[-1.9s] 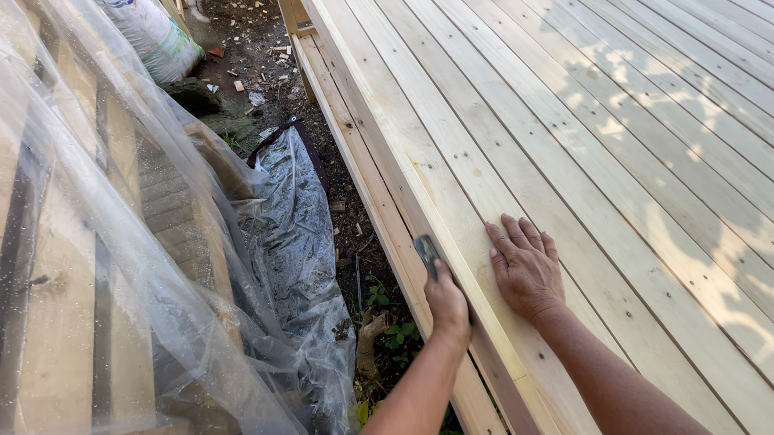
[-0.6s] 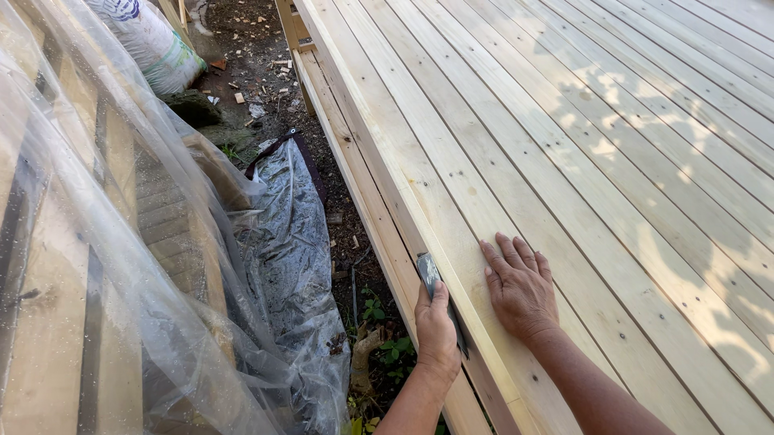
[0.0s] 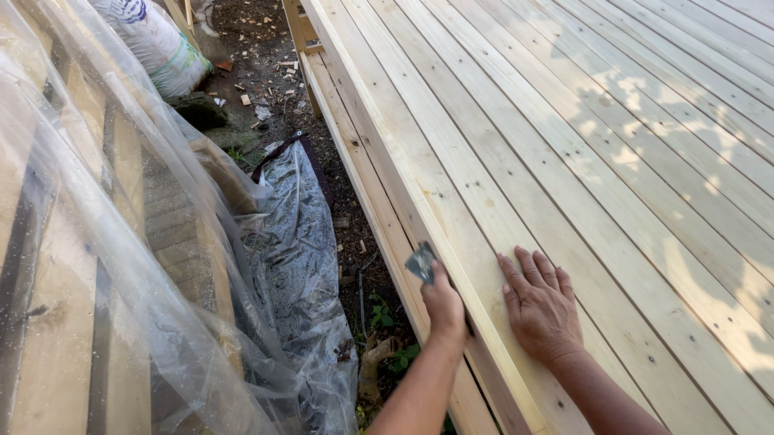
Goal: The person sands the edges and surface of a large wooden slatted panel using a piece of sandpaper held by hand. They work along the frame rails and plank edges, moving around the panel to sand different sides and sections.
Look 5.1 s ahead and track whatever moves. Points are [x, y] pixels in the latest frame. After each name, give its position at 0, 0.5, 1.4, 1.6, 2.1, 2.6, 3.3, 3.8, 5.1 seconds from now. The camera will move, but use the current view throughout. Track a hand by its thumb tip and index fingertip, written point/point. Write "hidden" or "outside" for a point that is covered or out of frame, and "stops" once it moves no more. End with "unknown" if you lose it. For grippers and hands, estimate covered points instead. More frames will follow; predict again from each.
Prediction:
dark gray sandpaper sheet: [424, 263] [413, 236] [391, 195] [416, 236] [422, 254] [423, 260] [399, 218] [400, 214] [421, 225]
left hand: [435, 264]/[455, 269] [423, 235]/[441, 241] [395, 191]/[414, 197] [424, 230]/[424, 219] [428, 249]/[442, 250] [430, 258]/[445, 261] [406, 219]/[428, 226] [407, 216]/[428, 218] [462, 226]/[444, 196]
right hand: [504, 283]/[503, 252] [482, 243]/[488, 213] [478, 226]/[492, 197] stops

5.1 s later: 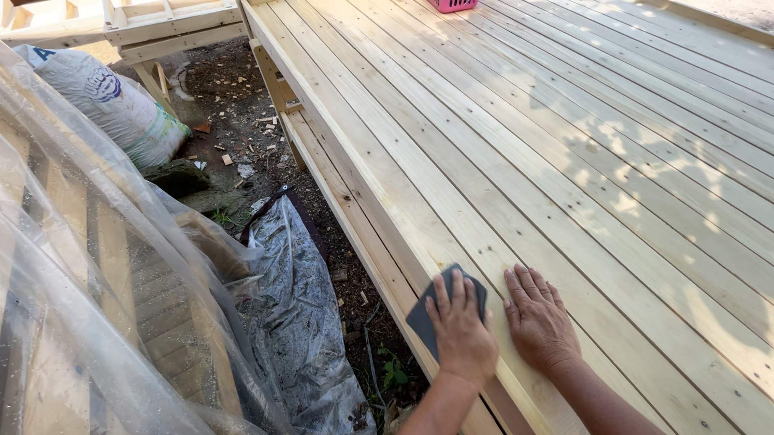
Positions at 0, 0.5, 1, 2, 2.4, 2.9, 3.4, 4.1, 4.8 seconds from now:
dark gray sandpaper sheet: [445, 308] [449, 309] [447, 309] [432, 278] [423, 265] [409, 240] [354, 159] [359, 170] [385, 233]
left hand: [488, 307]/[463, 274] [489, 315]/[468, 281] [487, 314]/[465, 279] [468, 276]/[445, 250] [455, 267]/[429, 236] [429, 239]/[411, 213] [378, 158]/[363, 141] [367, 172]/[354, 163] [390, 228]/[402, 229]
right hand: [505, 299]/[510, 268] [507, 296]/[510, 266] [509, 298]/[513, 268] [511, 298]/[515, 268] [493, 278]/[498, 250] [460, 238]/[461, 213] [429, 195]/[433, 175] [419, 190]/[423, 170] [417, 189]/[421, 169]

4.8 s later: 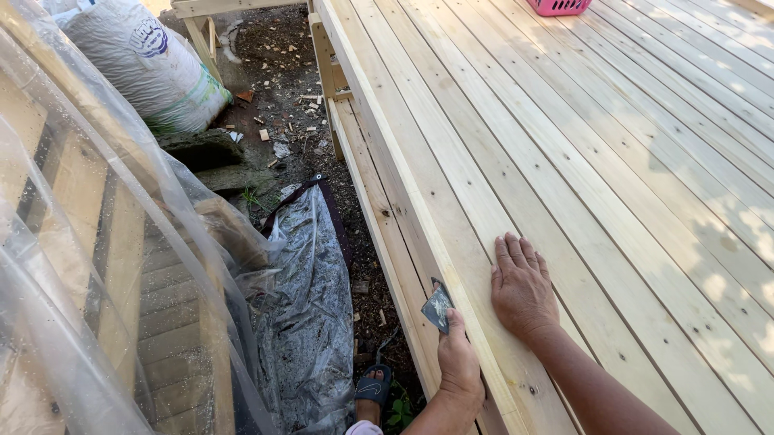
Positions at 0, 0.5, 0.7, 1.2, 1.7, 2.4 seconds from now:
dark gray sandpaper sheet: [439, 307] [437, 307] [418, 275] [428, 306] [429, 313] [459, 346]
left hand: [448, 306]/[460, 302] [446, 301]/[472, 302] [426, 273]/[451, 279] [438, 303]/[467, 309] [438, 312]/[466, 321] [463, 345]/[458, 329]

